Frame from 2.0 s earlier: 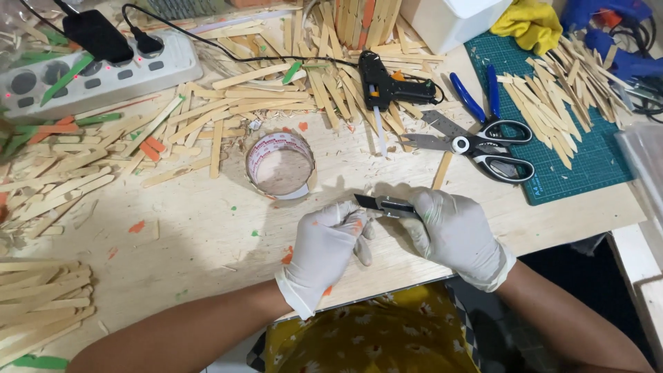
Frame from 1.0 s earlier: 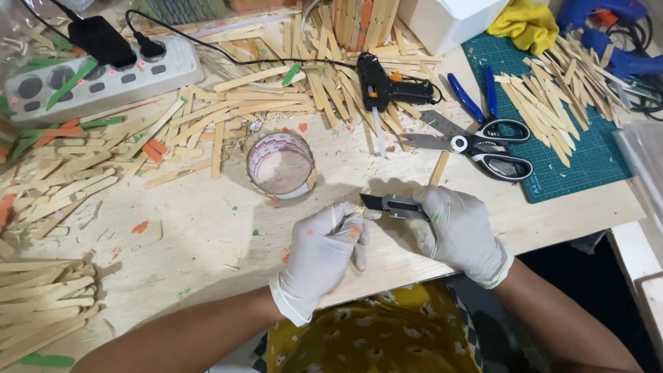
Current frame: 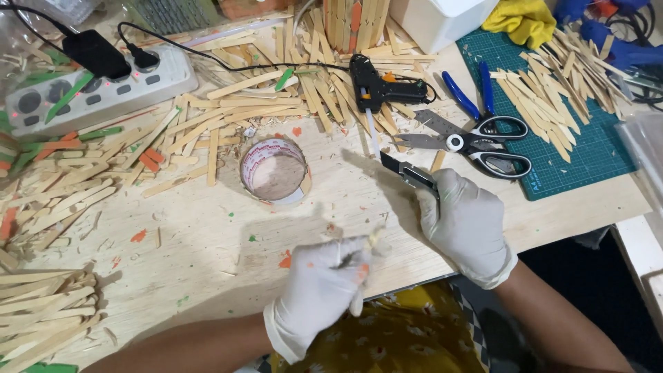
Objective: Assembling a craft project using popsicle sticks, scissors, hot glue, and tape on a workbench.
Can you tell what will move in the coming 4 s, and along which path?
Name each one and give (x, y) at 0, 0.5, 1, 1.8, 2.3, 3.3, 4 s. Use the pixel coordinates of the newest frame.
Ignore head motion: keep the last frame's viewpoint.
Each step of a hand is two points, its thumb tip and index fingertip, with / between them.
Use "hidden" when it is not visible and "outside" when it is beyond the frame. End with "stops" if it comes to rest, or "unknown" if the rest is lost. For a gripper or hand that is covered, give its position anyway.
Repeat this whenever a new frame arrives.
utility knife: (412, 174) (384, 214) (397, 213) (392, 216) (394, 214) (485, 144) (549, 75)
short green-sided stick piece: (374, 238) (356, 203) (359, 201) (355, 221) (356, 221) (350, 220) (357, 178)
left hand: (357, 260)/(364, 264) (355, 232)/(356, 236) (356, 232)/(355, 241) (348, 240)/(335, 250) (344, 242)/(338, 248) (338, 241)/(349, 232) (354, 189)/(359, 181)
right hand: (420, 186)/(437, 183) (380, 225)/(407, 208) (412, 226)/(420, 203) (390, 229)/(427, 202) (391, 225)/(429, 204) (491, 163)/(502, 161) (552, 88)/(570, 85)

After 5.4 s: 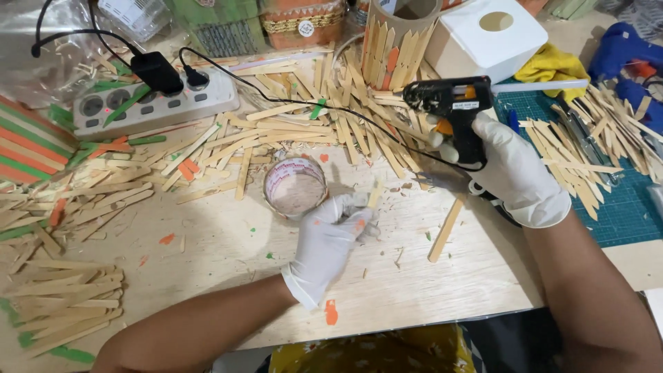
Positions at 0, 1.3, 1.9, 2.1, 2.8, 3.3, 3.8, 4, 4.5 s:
short green-sided stick piece: (374, 197) (356, 184) (356, 185) (356, 184) (356, 184) (354, 184) (379, 202) (374, 198) (378, 197)
black hot glue gun: (452, 104) (414, 166) (412, 167) (412, 168) (409, 171) (401, 178) (414, 125) stops
left hand: (365, 212)/(366, 201) (360, 197)/(357, 186) (358, 199)/(355, 186) (358, 199)/(354, 186) (357, 198)/(355, 187) (355, 198)/(352, 189) (374, 214)/(370, 202) (371, 215)/(372, 205) (377, 214)/(381, 212)
right hand: (476, 122)/(441, 107) (401, 183)/(404, 173) (402, 183)/(405, 175) (402, 185)/(405, 177) (398, 188)/(402, 178) (401, 199)/(411, 182) (431, 150)/(432, 112) (408, 166)/(400, 150) (372, 210)/(373, 200)

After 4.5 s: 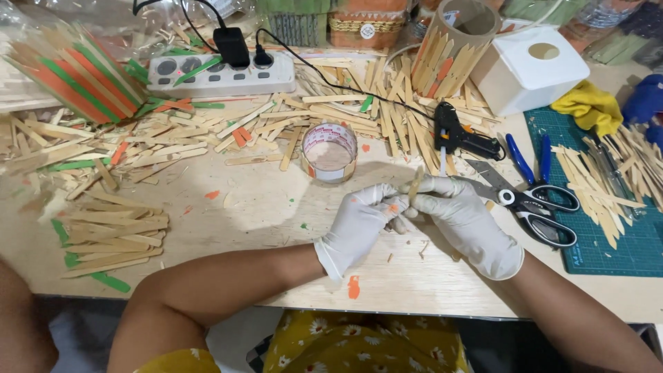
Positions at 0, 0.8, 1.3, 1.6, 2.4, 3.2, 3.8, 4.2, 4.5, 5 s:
short green-sided stick piece: (414, 185) (463, 150) (458, 147) (461, 155) (402, 178) (395, 181) (394, 179) (395, 179) (394, 184) (399, 198)
tape roll covered with sticks: (328, 152) (339, 155) (354, 146) (398, 164) (390, 179) (391, 177) (392, 175) (392, 177) (394, 179) (396, 184)
left hand: (411, 200)/(415, 200) (314, 135)/(313, 148) (360, 165)/(343, 169) (403, 181)/(398, 162) (400, 196)/(395, 178) (401, 201)/(396, 193) (406, 199)/(402, 192) (397, 193)/(397, 184) (396, 197)/(396, 190) (399, 211)/(391, 207)
right hand: (406, 197)/(408, 188) (462, 165)/(459, 161) (457, 167)/(462, 157) (455, 172)/(467, 159) (426, 196)/(422, 183) (415, 191)/(416, 184) (418, 188)/(414, 182) (430, 179)/(434, 171) (414, 193)/(430, 186) (404, 203)/(436, 198)

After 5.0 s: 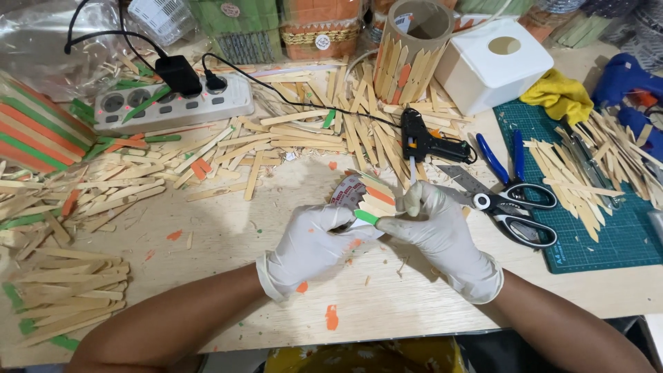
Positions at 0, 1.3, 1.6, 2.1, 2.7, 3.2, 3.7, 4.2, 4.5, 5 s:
short green-sided stick piece: (368, 218) (369, 205) (400, 183) (390, 181) (349, 206) (319, 223) (342, 205) (348, 197) (347, 203) (344, 206)
tape roll covered with sticks: (363, 204) (369, 197) (382, 184) (364, 186) (316, 206) (313, 198) (322, 190) stops
left hand: (368, 233)/(360, 229) (360, 216)/(353, 203) (351, 200)/(352, 193) (341, 210)/(332, 194) (320, 234)/(327, 183) (309, 245)/(301, 141) (326, 223)/(297, 145) (335, 220)/(310, 160) (326, 221)/(308, 165) (327, 222)/(306, 171)
right hand: (369, 226)/(403, 217) (381, 220)/(415, 213) (405, 199)/(439, 197) (439, 192)/(446, 191) (444, 181)/(447, 178) (345, 253)/(357, 179) (322, 238)/(343, 170) (330, 232)/(337, 169) (331, 233)/(341, 169) (333, 231)/(342, 166)

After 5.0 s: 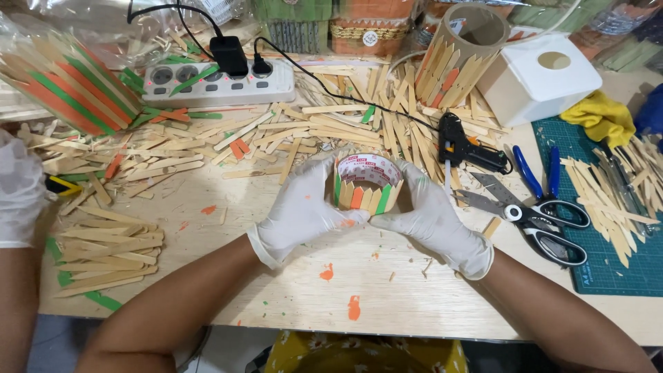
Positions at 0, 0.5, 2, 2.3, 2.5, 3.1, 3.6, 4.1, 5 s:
short green-sided stick piece: (383, 200) (361, 183) (359, 181) (359, 181) (359, 181) (359, 181) (359, 181) (359, 181) hidden
tape roll covered with sticks: (367, 184) (339, 163) (333, 162) stops
left hand: (368, 213)/(350, 161) (358, 201)/(317, 126) (304, 152)/(289, 121) (307, 156)/(294, 122) (304, 163)/(295, 124) (293, 153)/(285, 121) outside outside (407, 261)/(408, 240)
right hand: (370, 223)/(384, 161) (408, 174)/(427, 140) unknown

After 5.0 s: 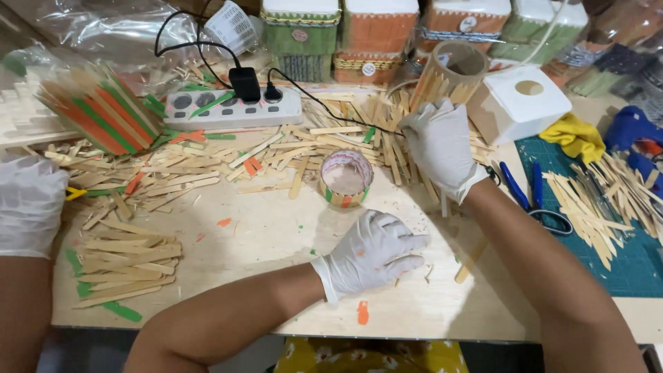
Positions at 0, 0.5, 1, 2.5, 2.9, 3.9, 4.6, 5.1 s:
black and white scissors: (534, 218) (534, 218) (534, 218) (534, 218) (534, 218) (534, 218) (518, 227) (556, 227)
plain popsicle stick: hidden hidden (362, 110) (409, 190) (409, 190) hidden hidden hidden
plain popsicle stick: hidden hidden hidden hidden (411, 87) (435, 223) (424, 227) (432, 223)
left hand: (425, 264)/(423, 246) (414, 248)/(423, 235) (420, 254)/(416, 243) (424, 260)/(389, 268) (422, 259)/(391, 266) (428, 215)/(429, 206) (428, 212)/(434, 206) (436, 215)/(443, 207)
right hand: (406, 134)/(405, 131) (345, 129)/(343, 124) (360, 123)/(361, 112) (424, 117)/(434, 108) (419, 110)/(422, 113) (437, 248)/(435, 241) (550, 255)/(546, 222) (529, 280)/(521, 248)

